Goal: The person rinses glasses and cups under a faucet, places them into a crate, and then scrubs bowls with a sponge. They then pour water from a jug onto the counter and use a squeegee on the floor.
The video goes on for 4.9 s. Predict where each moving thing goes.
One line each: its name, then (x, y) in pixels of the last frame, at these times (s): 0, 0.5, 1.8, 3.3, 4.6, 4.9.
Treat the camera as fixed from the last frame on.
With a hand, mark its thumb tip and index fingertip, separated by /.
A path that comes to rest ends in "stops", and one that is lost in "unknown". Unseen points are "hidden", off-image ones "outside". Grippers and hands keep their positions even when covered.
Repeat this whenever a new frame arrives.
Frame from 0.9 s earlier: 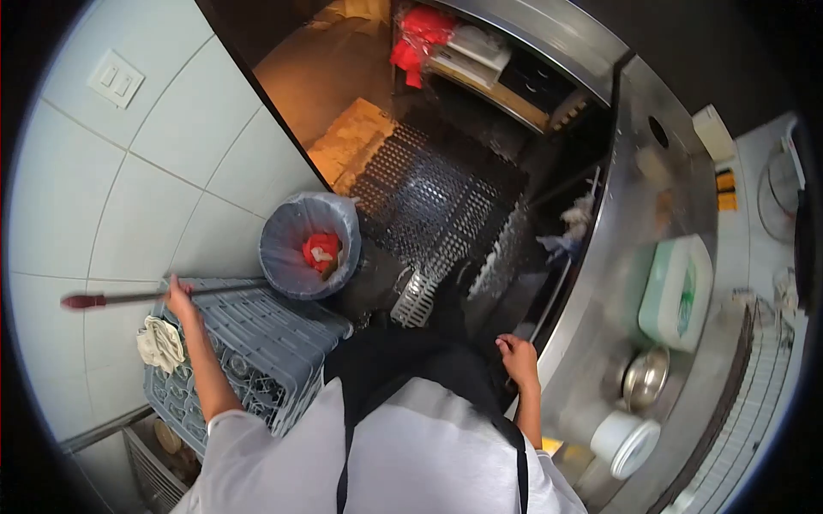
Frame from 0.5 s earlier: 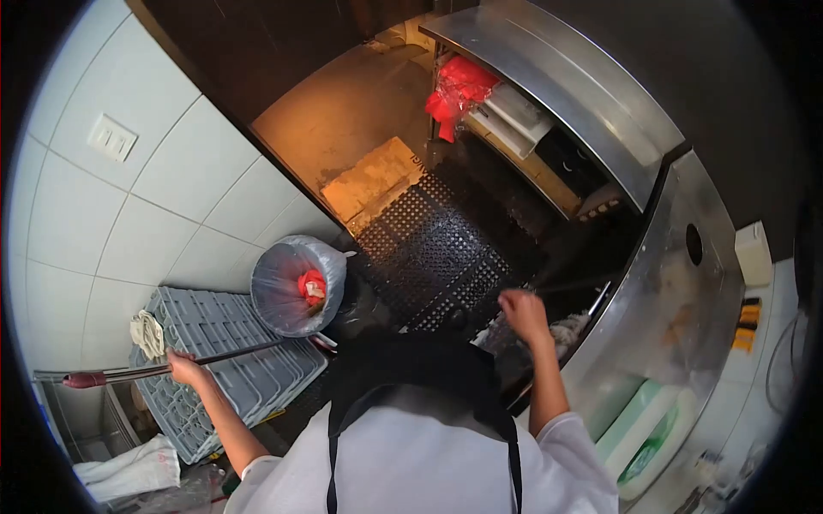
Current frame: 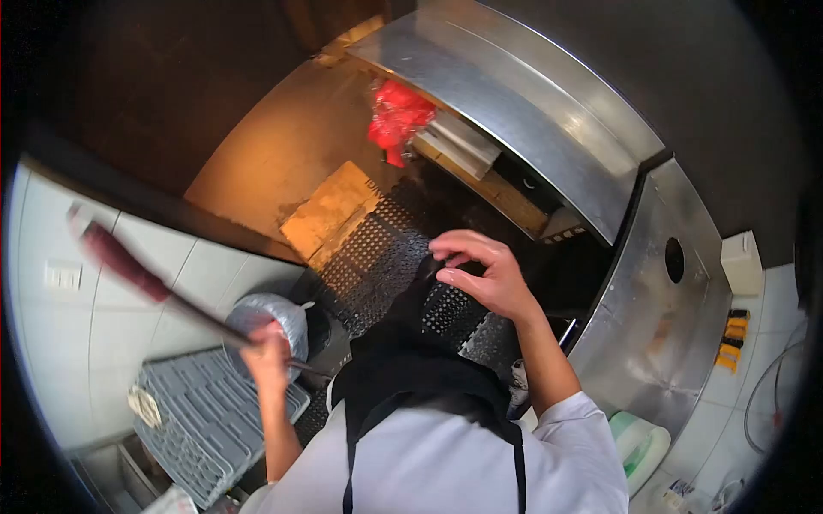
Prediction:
long-handled floor squeegee with maroon grip: (247, 342) (535, 190) (477, 275) (552, 334) (394, 337) (382, 359)
left hand: (272, 327)/(278, 343) (536, 229)/(508, 226) (457, 265)/(457, 262) (537, 325)/(538, 315) (378, 316)/(396, 306) (369, 348)/(383, 340)
right hand: (444, 276)/(441, 241) (685, 187)/(671, 178) (466, 351)/(454, 347) (553, 369)/(543, 365) (225, 293)/(216, 296) (219, 306)/(215, 304)

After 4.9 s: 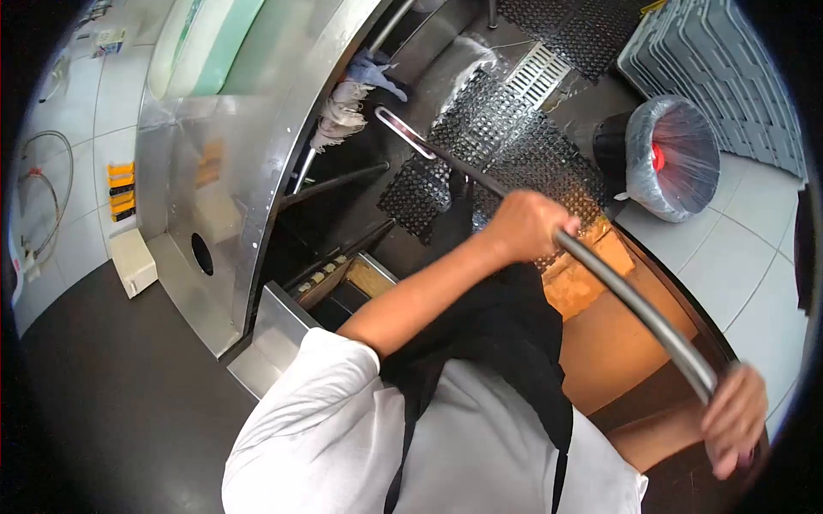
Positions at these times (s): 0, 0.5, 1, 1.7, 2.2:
long-handled floor squeegee with maroon grip: (553, 233) (348, 159) (435, 120) (424, 180) (506, 161)
left hand: (569, 222)/(545, 230) (350, 168)/(345, 170) (437, 117)/(434, 119) (450, 174)/(440, 176) (545, 153)/(534, 137)
right hand: (710, 464)/(718, 449) (369, 149)/(368, 154) (508, 151)/(494, 153) (505, 248)/(492, 261) unknown

